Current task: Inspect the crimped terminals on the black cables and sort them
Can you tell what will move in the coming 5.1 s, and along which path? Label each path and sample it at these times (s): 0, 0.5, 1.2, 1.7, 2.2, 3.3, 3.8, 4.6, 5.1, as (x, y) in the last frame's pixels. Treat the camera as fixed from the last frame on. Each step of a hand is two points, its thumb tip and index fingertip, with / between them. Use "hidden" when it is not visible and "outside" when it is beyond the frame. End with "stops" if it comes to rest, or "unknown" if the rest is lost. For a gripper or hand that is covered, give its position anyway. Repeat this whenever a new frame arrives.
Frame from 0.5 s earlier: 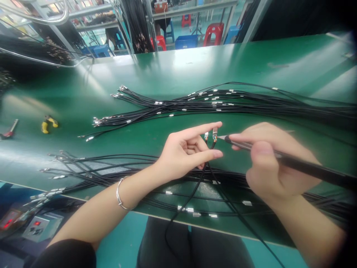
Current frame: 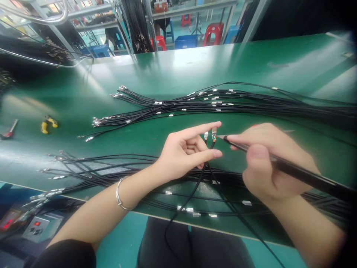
black craft knife: (287, 165) (287, 155) (286, 143) (269, 151) (233, 128) (216, 136) stops
black cable with crimped terminals: (183, 207) (183, 207) (184, 207) (184, 207) (183, 207) outside (190, 187) (193, 194) (193, 194)
black cable with crimped terminals: hidden hidden hidden hidden hidden hidden hidden (238, 107) (292, 52)
left hand: (225, 159)/(221, 124) (226, 159)/(221, 126) (225, 157)/(222, 132) (222, 157)/(222, 132) (224, 156)/(226, 126) (135, 84)/(107, 51) (29, 157)/(33, 158) (202, 121)/(201, 123) (148, 96)/(169, 103)

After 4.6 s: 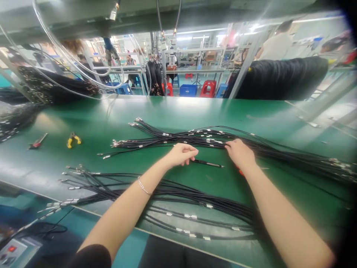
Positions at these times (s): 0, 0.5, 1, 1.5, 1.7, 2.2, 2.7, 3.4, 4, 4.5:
black cable with crimped terminals: (226, 144) (249, 119) (169, 236) (162, 240) (162, 244) (171, 239) (178, 242) (187, 256) (191, 264) (191, 264)
left hand: (199, 152)/(198, 153) (161, 129)/(175, 136) (189, 186)/(194, 186) (188, 149)/(189, 148) (199, 163)/(201, 158) (205, 165)/(203, 163) (210, 168)/(207, 167) (222, 191)/(224, 181) (224, 190)/(225, 184) (224, 190)/(226, 184)

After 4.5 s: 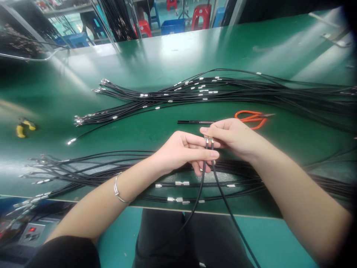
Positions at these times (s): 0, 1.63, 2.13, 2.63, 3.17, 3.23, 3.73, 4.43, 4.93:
black cable with crimped terminals: (187, 222) (210, 243) (199, 213) (191, 191) stops
black cable with crimped terminals: hidden hidden hidden hidden (222, 102) (222, 102) (268, 57) (162, 203) (169, 215)
left hand: (221, 157)/(224, 147) (175, 96)/(176, 94) unknown
right hand: (199, 129)/(217, 143) (214, 143)/(211, 149) unknown

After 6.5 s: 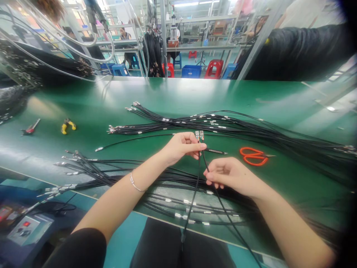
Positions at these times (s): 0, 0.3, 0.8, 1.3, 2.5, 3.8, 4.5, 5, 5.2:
black cable with crimped terminals: (185, 231) (182, 226) (181, 233) (183, 230) (184, 230) (190, 231) stops
left hand: (208, 147)/(195, 146) (211, 150)/(197, 149) (230, 183)/(211, 171) (232, 185)/(225, 173) (234, 185)/(234, 171) (232, 177)/(228, 182) (232, 178)/(231, 180) (234, 179)/(230, 183) (234, 179)/(229, 184)
right hand: (205, 180)/(208, 178) (205, 183)/(209, 181) (218, 153)/(228, 168) (220, 154)/(231, 171) (222, 157)/(235, 172) (213, 157)/(225, 173) stops

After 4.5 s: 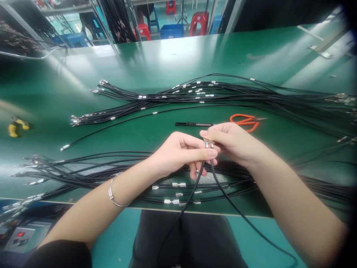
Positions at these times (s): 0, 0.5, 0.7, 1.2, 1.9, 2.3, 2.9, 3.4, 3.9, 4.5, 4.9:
black craft knife: (195, 124) (195, 124) (195, 124) (195, 124) (195, 124) (195, 124) (195, 124) (195, 124) (205, 109) (263, 107) hidden
black cable with crimped terminals: (176, 224) (176, 224) (176, 224) (176, 223) (176, 223) (176, 223) (177, 223) (175, 221) (160, 223) (157, 220) (156, 218)
left hand: (221, 155)/(220, 157) (223, 157)/(219, 160) (223, 157)/(218, 161) (223, 158)/(219, 161) (221, 157)/(221, 159) (221, 158)/(221, 159) (221, 154)/(219, 159) (217, 150)/(216, 152) (217, 149)/(217, 149) (217, 141)/(215, 126) (214, 140)/(215, 126)
right hand: (198, 134)/(215, 149) (199, 133)/(216, 148) (199, 133)/(216, 148) (200, 133)/(216, 148) (200, 131)/(217, 147) (201, 132)/(218, 148) (198, 133)/(214, 150) (211, 126)/(203, 119) (211, 121)/(208, 119) (239, 111)/(246, 105) (227, 121)/(235, 117)

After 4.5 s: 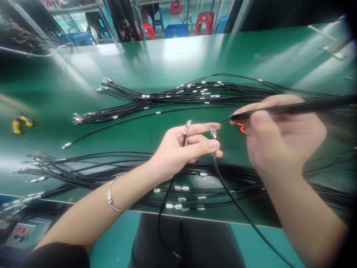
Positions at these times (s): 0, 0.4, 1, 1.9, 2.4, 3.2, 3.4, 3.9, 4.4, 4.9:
black cable with crimped terminals: (160, 229) (158, 227) (157, 228) (158, 226) (158, 226) (158, 227) (159, 229) (169, 230) (184, 225) (182, 224)
left hand: (227, 145)/(223, 128) (224, 144)/(224, 128) (224, 144)/(223, 130) (221, 146)/(223, 131) (225, 148)/(221, 130) (211, 133)/(203, 121) (200, 133)/(199, 129) (218, 155)/(217, 117) (224, 147)/(221, 121) (223, 146)/(222, 123)
right hand: (252, 112)/(259, 107) (239, 123)/(249, 119) (231, 127)/(241, 125) (232, 125)/(229, 122) (229, 125)/(228, 123) (232, 117)/(232, 114) (232, 114)/(231, 113) (232, 114)/(231, 111) (238, 118)/(230, 119) (236, 119)/(229, 122)

